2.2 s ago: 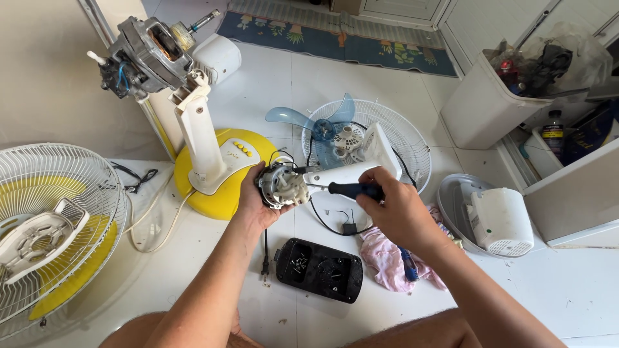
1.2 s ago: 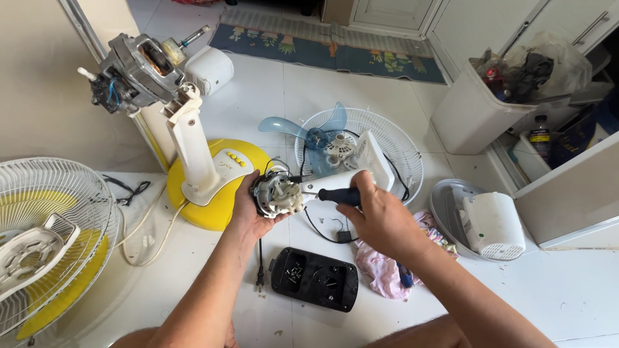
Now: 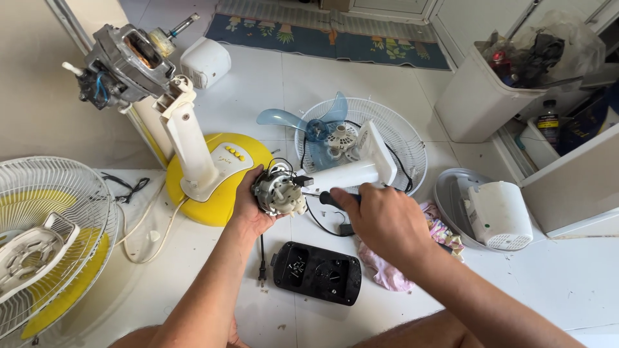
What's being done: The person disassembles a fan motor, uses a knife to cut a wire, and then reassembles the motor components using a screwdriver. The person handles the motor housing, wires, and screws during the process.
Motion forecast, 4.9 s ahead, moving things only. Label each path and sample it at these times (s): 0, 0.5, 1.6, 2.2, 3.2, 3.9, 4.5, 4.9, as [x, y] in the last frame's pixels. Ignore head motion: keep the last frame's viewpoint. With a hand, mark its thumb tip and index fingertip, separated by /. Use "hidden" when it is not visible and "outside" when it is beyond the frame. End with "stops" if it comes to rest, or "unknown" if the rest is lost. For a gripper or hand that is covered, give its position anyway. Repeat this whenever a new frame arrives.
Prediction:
small metal fan motor: [280, 192] [282, 190] [285, 196] [286, 196] [300, 206] [305, 210] stops
screwdriver with dark navy handle: [338, 199] [341, 196] [347, 209] [347, 212] [368, 268] stops
left hand: [258, 166]/[280, 172] [258, 166]/[279, 170] [265, 169]/[279, 175] [266, 168]/[279, 175] [292, 181]/[296, 177] [294, 181]/[300, 180] stops
right hand: [339, 202]/[369, 209] [338, 198]/[360, 206] [343, 214]/[350, 221] [345, 210]/[350, 229] [347, 214]/[342, 213] [334, 208]/[327, 211] stops

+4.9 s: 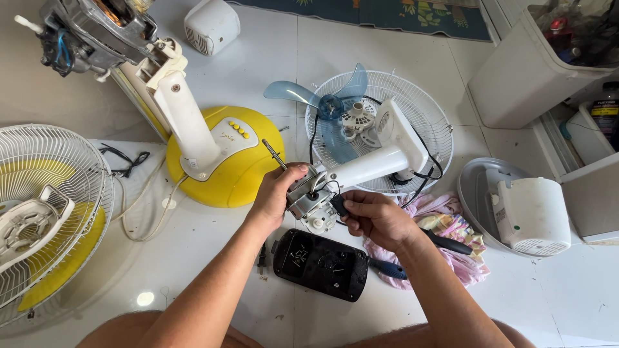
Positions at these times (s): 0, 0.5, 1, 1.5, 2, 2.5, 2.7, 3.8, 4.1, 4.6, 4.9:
small metal fan motor: [313, 204] [311, 204] [311, 219] [312, 241] [343, 223] [345, 225] [337, 232] [333, 234] [330, 223] stops
screwdriver with dark navy handle: [380, 265] [380, 265] [380, 265] [380, 265] [380, 265] [380, 265] [380, 265] [380, 265] [376, 271] [393, 276] [411, 278]
black plastic tray with screws: [320, 265] [320, 265] [320, 265] [320, 265] [322, 269] [269, 247] [244, 236] [249, 256] stops
left hand: [300, 167]/[310, 170] [298, 168]/[313, 169] [302, 183]/[310, 187] [305, 207]/[314, 215] [307, 270]/[312, 223] [250, 269]/[274, 216] [232, 264]/[245, 206] [329, 213]/[324, 213] [320, 205]/[314, 206] stops
right hand: [349, 202]/[341, 202] [350, 202]/[341, 199] [334, 215]/[334, 211] [324, 229]/[322, 228] [347, 206]/[345, 209] [350, 210]/[348, 212] [339, 220]/[337, 221] [391, 237]/[395, 231] [378, 269]/[381, 255] [386, 270]/[384, 257] [399, 268]/[399, 257]

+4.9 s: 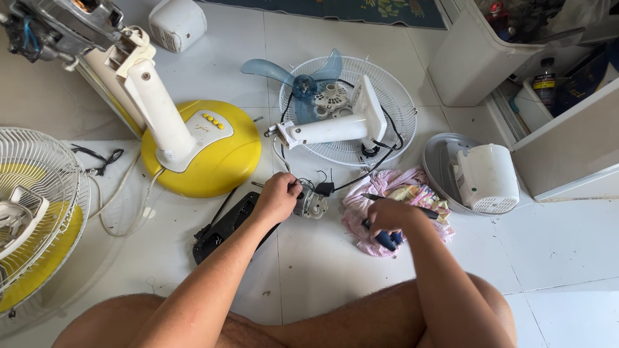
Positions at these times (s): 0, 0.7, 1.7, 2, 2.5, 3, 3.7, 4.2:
screwdriver with dark navy handle: [381, 236] [275, 266] stops
black knife: [403, 206] [406, 201] [336, 203] [336, 204] [335, 205] [321, 210] [319, 206] [319, 205]
right hand: [374, 236]/[373, 227] [406, 214]/[411, 204] [332, 210]/[340, 223] [332, 210]/[340, 224] [328, 209]/[335, 225] [317, 220]/[323, 224] [313, 220]/[316, 228] [312, 218]/[315, 226]

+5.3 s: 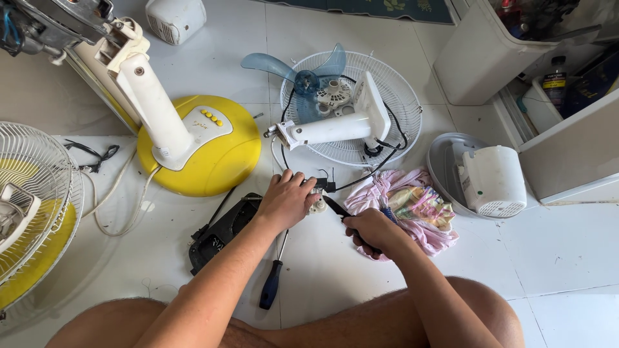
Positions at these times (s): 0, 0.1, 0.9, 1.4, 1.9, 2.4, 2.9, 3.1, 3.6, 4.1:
black knife: [348, 220] [346, 220] [344, 218] [338, 217] [341, 219] [343, 220] [347, 216] [349, 206] [361, 153] [341, 169]
left hand: [318, 198]/[313, 181] [319, 209]/[312, 178] [307, 215]/[311, 176] [306, 217]/[310, 179] [306, 215]/[309, 178] [305, 216]/[308, 178] [305, 216]/[310, 179] [306, 215]/[311, 178] [307, 172]/[308, 168] [316, 175]/[313, 180]
right hand: [346, 221]/[352, 237] [344, 220]/[348, 237] [343, 217]/[346, 234] [335, 216]/[340, 234] [338, 219]/[344, 239] [341, 219]/[347, 238] [342, 216]/[352, 227] [351, 211]/[355, 209] [361, 149]/[371, 144] [338, 158]/[346, 165]

